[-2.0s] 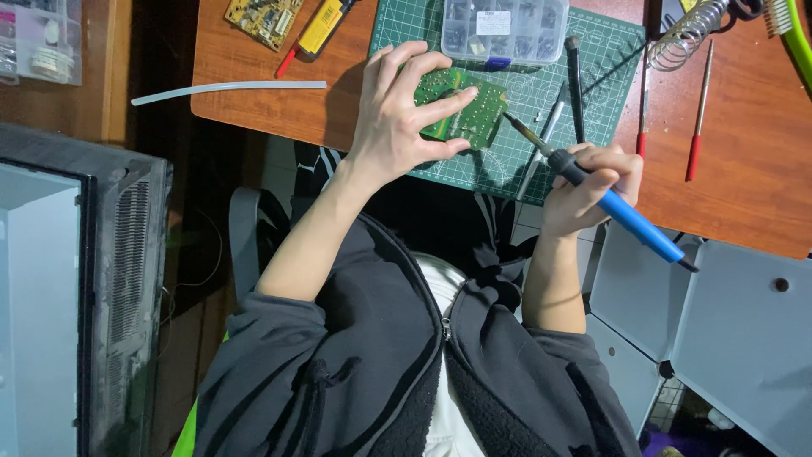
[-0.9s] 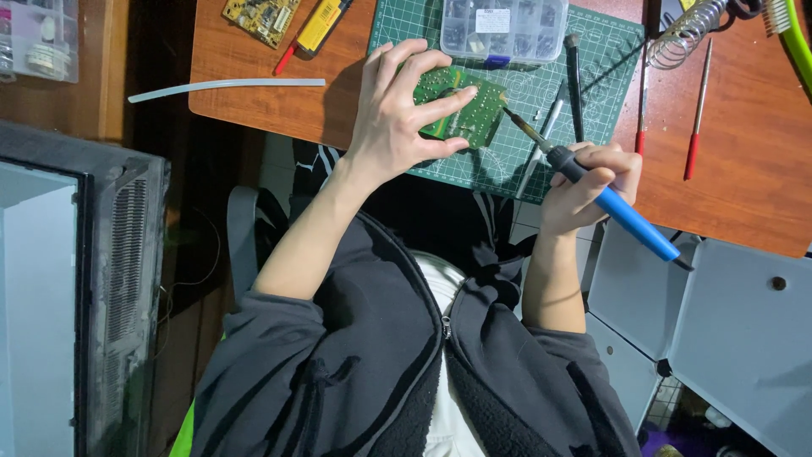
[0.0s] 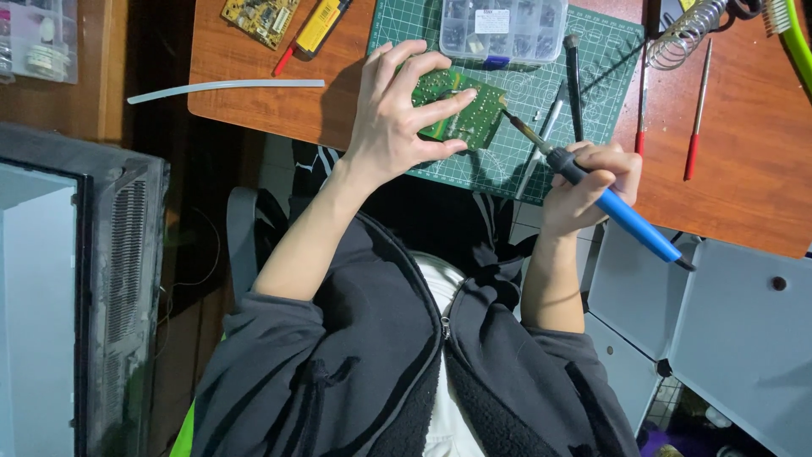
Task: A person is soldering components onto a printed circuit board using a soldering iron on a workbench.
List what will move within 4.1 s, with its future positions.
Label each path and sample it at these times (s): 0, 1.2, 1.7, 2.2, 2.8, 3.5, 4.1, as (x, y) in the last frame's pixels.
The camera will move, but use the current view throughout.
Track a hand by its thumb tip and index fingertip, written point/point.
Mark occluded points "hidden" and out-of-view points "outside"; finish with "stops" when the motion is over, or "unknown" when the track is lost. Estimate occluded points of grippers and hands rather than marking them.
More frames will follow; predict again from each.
right hand: (610, 180)/(588, 167) (593, 183)/(573, 173) (599, 184)/(580, 173) (602, 180)/(578, 169) (592, 163)/(583, 168) (591, 165)/(584, 175) (596, 173)/(583, 174)

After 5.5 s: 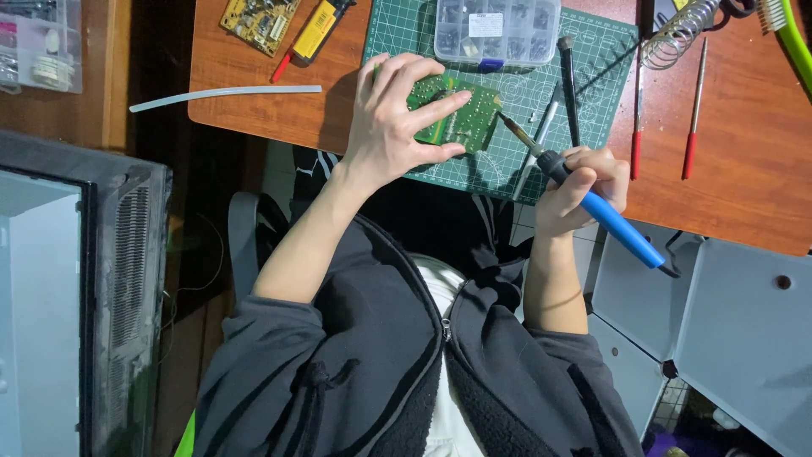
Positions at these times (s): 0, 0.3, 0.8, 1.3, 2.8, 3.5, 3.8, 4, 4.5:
right hand: (591, 176)/(578, 173) (595, 180)/(579, 179) (598, 182)/(578, 172) (600, 182)/(578, 170) (596, 182)/(576, 167) (600, 189)/(578, 175) (598, 184)/(576, 168) (603, 190)/(579, 177) (595, 170)/(581, 176)

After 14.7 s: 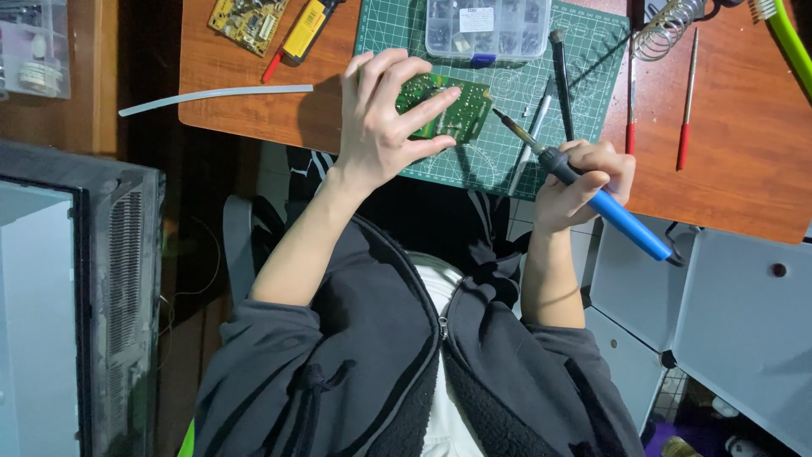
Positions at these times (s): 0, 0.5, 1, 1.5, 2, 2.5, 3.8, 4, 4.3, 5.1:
right hand: (602, 179)/(583, 168) (581, 173)/(564, 158) (575, 166)/(562, 154) stops

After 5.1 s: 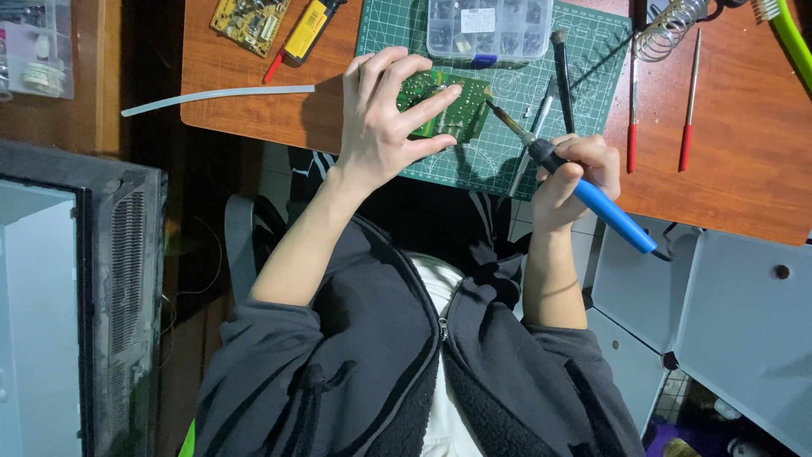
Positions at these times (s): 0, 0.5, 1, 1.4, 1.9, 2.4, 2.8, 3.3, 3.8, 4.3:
blue-handled soldering iron: (577, 184) (581, 186) (579, 184) (577, 182) (578, 183) (584, 179) (599, 163) (579, 163) (575, 172) (571, 169)
green circuit board: (439, 104) (439, 103) (439, 103) (439, 103) (436, 104) (435, 98) (441, 88) (443, 77) stops
left hand: (459, 138)/(455, 86) (458, 138)/(456, 86) (458, 136)/(455, 85) (458, 138)/(455, 85) (456, 140)/(454, 87) (457, 134)/(451, 79) (457, 131)/(459, 70) (460, 111)/(461, 59) (459, 106)/(459, 55) (460, 104)/(458, 55)
right hand: (575, 172)/(564, 155) (586, 162)/(567, 156) (584, 170)/(567, 156) (579, 169)/(564, 155) (578, 171)/(566, 155) (590, 168)/(578, 153) (601, 134)/(587, 139) (570, 131)/(556, 142) (568, 140)/(548, 147) (567, 137)/(549, 147)

